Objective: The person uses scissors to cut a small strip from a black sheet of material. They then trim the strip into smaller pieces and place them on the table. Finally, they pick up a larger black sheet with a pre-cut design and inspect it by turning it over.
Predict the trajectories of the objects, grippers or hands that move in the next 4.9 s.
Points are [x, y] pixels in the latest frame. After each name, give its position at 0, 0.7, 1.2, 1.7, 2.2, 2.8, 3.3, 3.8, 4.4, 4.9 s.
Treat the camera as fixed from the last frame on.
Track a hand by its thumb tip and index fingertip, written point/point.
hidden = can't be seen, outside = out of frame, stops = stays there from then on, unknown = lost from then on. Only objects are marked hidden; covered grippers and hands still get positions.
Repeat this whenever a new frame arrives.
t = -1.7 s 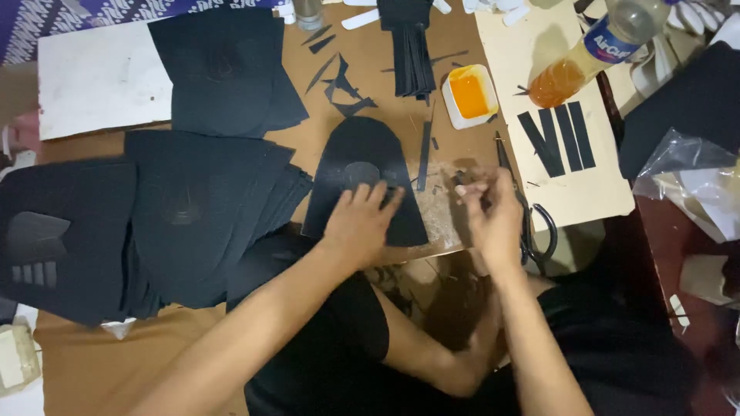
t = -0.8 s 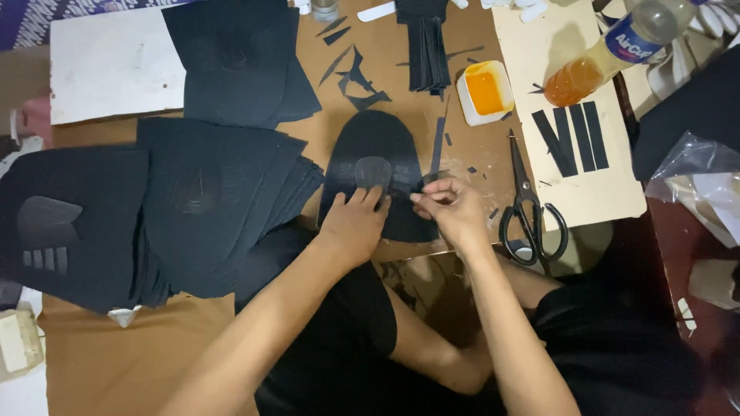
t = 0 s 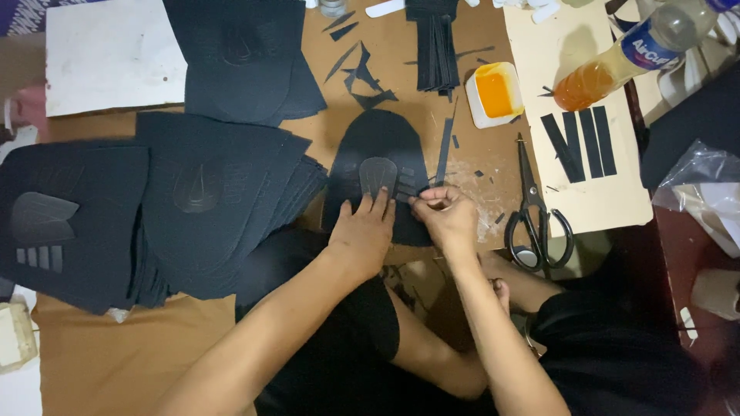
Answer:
large black scissors: [532, 203] [532, 203] [532, 203] [532, 203] [532, 203] [534, 209] [448, 287] [432, 287] [427, 283] [426, 284]
left hand: [387, 248]/[391, 206] [388, 241]/[398, 199] [385, 246]/[396, 202] [386, 246]/[399, 201] [393, 250]/[406, 199] stops
right hand: [412, 202]/[421, 198] [414, 202]/[422, 196] [417, 211]/[422, 208] [420, 207]/[429, 204] [482, 223]/[505, 211] [528, 241]/[554, 231] [464, 295]/[479, 303] [465, 291]/[459, 297] [496, 282]/[485, 282] [469, 285]/[455, 281]

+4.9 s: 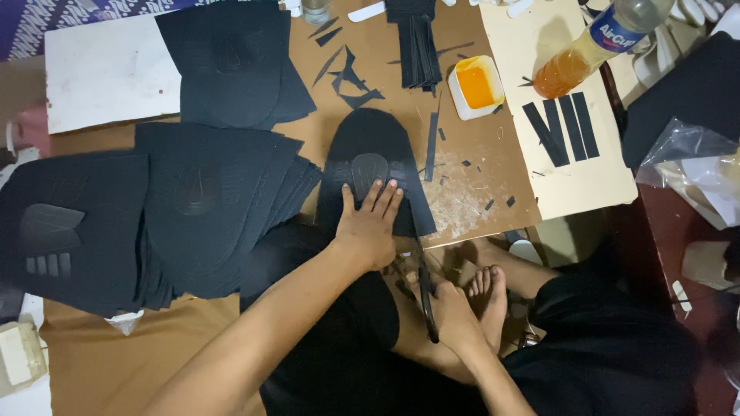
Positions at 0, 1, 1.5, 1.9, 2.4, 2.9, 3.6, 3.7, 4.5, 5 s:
large black scissors: [423, 270] [469, 263] [497, 199] stops
left hand: [393, 239]/[399, 191] [396, 241]/[401, 190] [402, 229]/[407, 194] [405, 229]/[402, 189] [390, 225]/[393, 189] [385, 218]/[394, 189] [388, 207]/[393, 175] [388, 201]/[398, 161] [384, 198]/[394, 165] [380, 203]/[393, 170]
right hand: [465, 269]/[451, 266] [457, 280]/[480, 282] [490, 224]/[525, 217] [487, 217]/[515, 210] [418, 222]/[407, 195] [402, 202]/[411, 178] [508, 180]/[516, 156] [516, 174]/[522, 148] [418, 188]/[411, 165] [426, 195]/[416, 174]

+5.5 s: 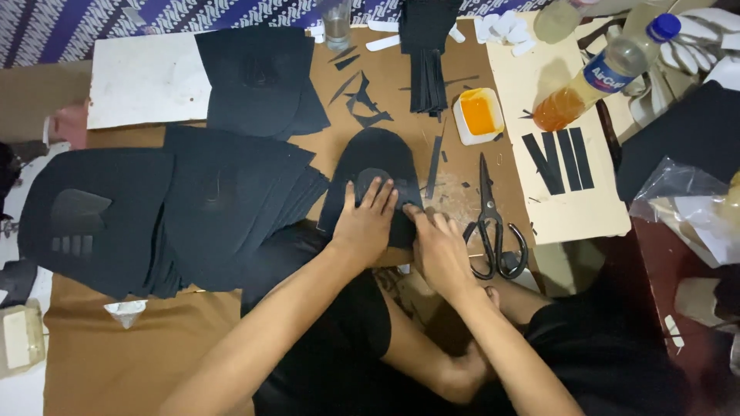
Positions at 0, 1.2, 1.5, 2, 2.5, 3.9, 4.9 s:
left hand: [383, 227]/[394, 198] [388, 225]/[391, 205] [385, 220]/[395, 180] [384, 229]/[396, 188] [386, 234]/[395, 201] [383, 212]/[393, 190] [380, 208]/[394, 185]
right hand: [422, 241]/[412, 212] [416, 220]/[416, 194] [413, 214]/[409, 184] [416, 235]/[411, 203] [418, 245]/[413, 214] [414, 210]/[410, 176] [420, 241]/[413, 205]

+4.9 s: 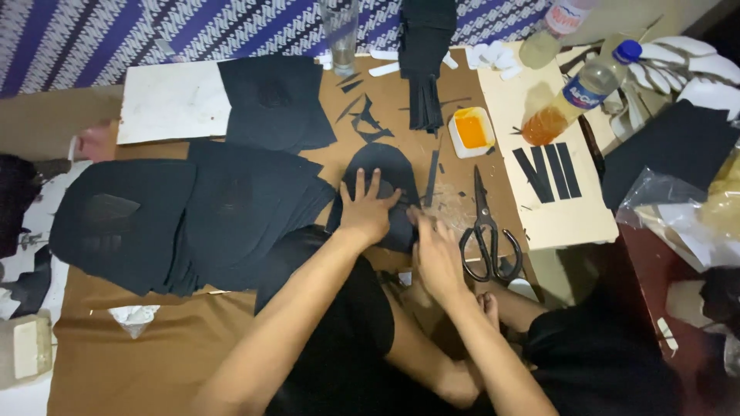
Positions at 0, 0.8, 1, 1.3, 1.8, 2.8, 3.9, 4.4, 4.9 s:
long narrow black strip: [431, 179] [431, 179] [431, 179] [431, 179] [431, 179] [431, 179] [431, 176] [438, 216] [447, 215]
left hand: [383, 214]/[396, 193] [397, 244]/[404, 210] [399, 249]/[401, 213] [393, 250]/[397, 212] [385, 245]/[393, 214] [395, 223]/[399, 199] [380, 211]/[383, 189] [454, 203]/[456, 206] [457, 204]/[463, 214]
right hand: [420, 244]/[414, 210] [425, 242]/[417, 210] [426, 247]/[417, 216] [425, 254]/[416, 225] [429, 253]/[423, 225] [417, 224]/[414, 187] [427, 199]/[440, 188] [449, 247]/[464, 238] [461, 256]/[475, 249]

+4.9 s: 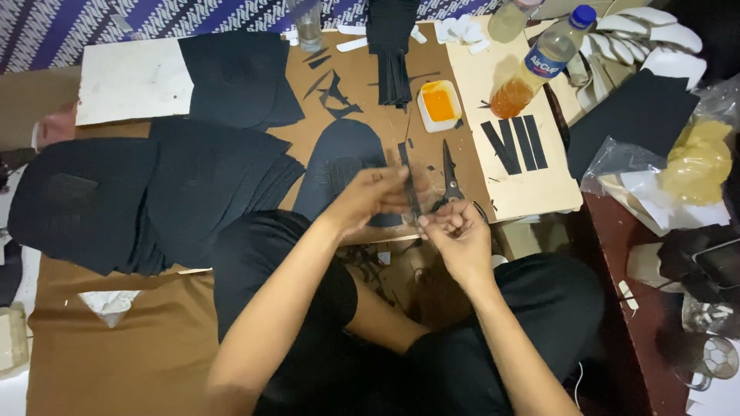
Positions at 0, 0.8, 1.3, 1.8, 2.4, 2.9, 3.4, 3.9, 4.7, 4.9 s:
large black scissors: [453, 193] [453, 195] [478, 179] [471, 179] [474, 184] [478, 174] [432, 217] [411, 217] stops
long narrow black strip: [409, 181] [401, 176] [415, 184] [402, 198] [409, 164] [415, 162] [410, 128] [400, 128] stops
left hand: [412, 166]/[421, 178] [388, 150]/[415, 170] [412, 190]/[415, 197] [405, 192]/[397, 188] [412, 173]/[411, 162] [412, 185]/[418, 166] [410, 148]/[410, 118] [402, 156]/[402, 126] [405, 162]/[404, 133] [403, 160]/[404, 133]
right hand: [423, 221]/[437, 214] [451, 230]/[473, 209] [446, 200]/[462, 199] [420, 217]/[441, 204] [409, 193]/[427, 195] [420, 182]/[427, 192] [421, 233]/[413, 244] [406, 238]/[398, 246] [403, 232]/[398, 247] [405, 232]/[399, 249]

